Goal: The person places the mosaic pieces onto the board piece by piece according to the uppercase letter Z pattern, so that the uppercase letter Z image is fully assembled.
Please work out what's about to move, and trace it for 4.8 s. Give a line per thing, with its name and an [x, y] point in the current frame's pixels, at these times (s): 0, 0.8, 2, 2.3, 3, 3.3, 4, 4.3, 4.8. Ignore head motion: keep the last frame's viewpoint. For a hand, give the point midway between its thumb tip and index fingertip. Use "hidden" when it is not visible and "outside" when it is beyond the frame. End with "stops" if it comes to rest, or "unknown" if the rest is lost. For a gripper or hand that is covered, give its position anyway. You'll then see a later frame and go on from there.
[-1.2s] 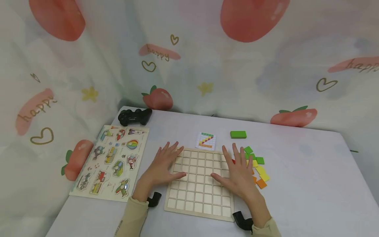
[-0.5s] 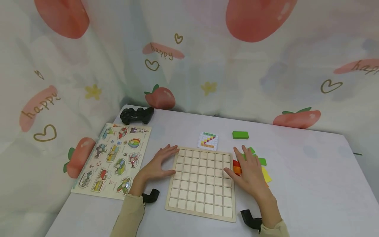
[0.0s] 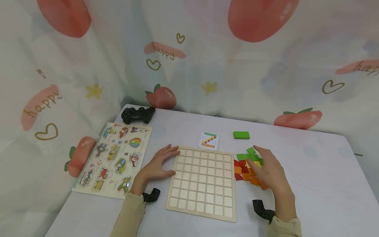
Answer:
green square tile: [251, 151] [252, 151] [198, 149] [189, 153] stops
green square tile: [241, 157] [241, 157] [241, 157] [241, 157] [241, 157] [241, 157] [237, 152] [232, 148] [203, 153]
right hand: [256, 154] [258, 150] [207, 148] [197, 151] [211, 145] [242, 152] [243, 151] [237, 148] [209, 153]

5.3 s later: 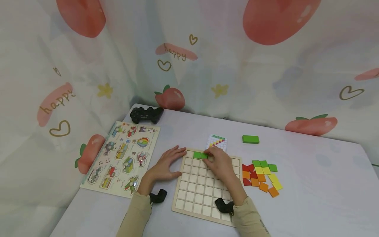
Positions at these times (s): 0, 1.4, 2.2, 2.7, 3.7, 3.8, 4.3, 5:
green square tile: [256, 163] [255, 162] [246, 154] [214, 159] stops
right hand: [210, 156] [265, 157] [253, 153] [222, 158] [249, 150] [257, 151] [271, 155] [269, 155]

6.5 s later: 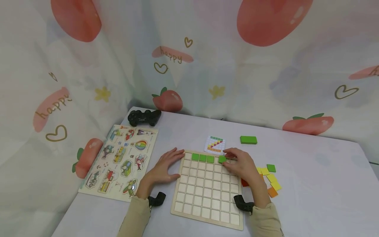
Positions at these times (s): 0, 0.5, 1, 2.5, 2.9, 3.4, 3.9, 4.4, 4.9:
green square tile: [271, 169] [271, 169] hidden [229, 161] stops
right hand: [230, 157] [227, 157] [271, 159] [235, 158] [233, 158] [251, 156] [255, 162] stops

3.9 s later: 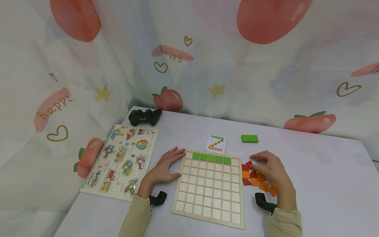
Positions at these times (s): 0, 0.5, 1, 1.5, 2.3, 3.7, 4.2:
red quarter-circle tile: [249, 165] [250, 160] [249, 159] [246, 159] [226, 167] stops
yellow square tile: hidden hidden hidden hidden hidden [255, 160] [244, 158]
right hand: [256, 161] [256, 161] [255, 160] [250, 159] [231, 163] [261, 160] [250, 154]

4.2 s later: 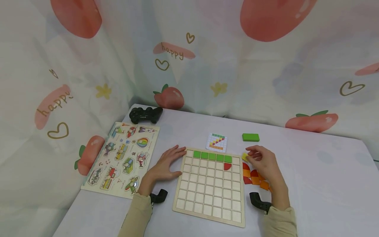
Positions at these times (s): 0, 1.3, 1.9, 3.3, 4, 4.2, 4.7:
yellow square tile: [245, 157] [220, 165] stops
yellow square tile: [268, 170] [268, 170] [275, 172] [211, 172] stops
right hand: [251, 153] [233, 158] [275, 171] [218, 172] [248, 168] [270, 173] [283, 180]

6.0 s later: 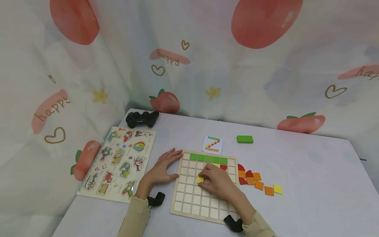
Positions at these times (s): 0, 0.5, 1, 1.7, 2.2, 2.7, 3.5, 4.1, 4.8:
yellow square tile: [278, 190] [278, 190] [268, 183] [253, 174] [197, 186] [188, 189] stops
red quarter-circle tile: [241, 168] [241, 168] [241, 168] [241, 168] [241, 168] [241, 168] [241, 167] [238, 166] [215, 175]
right hand: [205, 180] [209, 179] [272, 180] [257, 176] [204, 187] [195, 191] [246, 168] [243, 165] [223, 175]

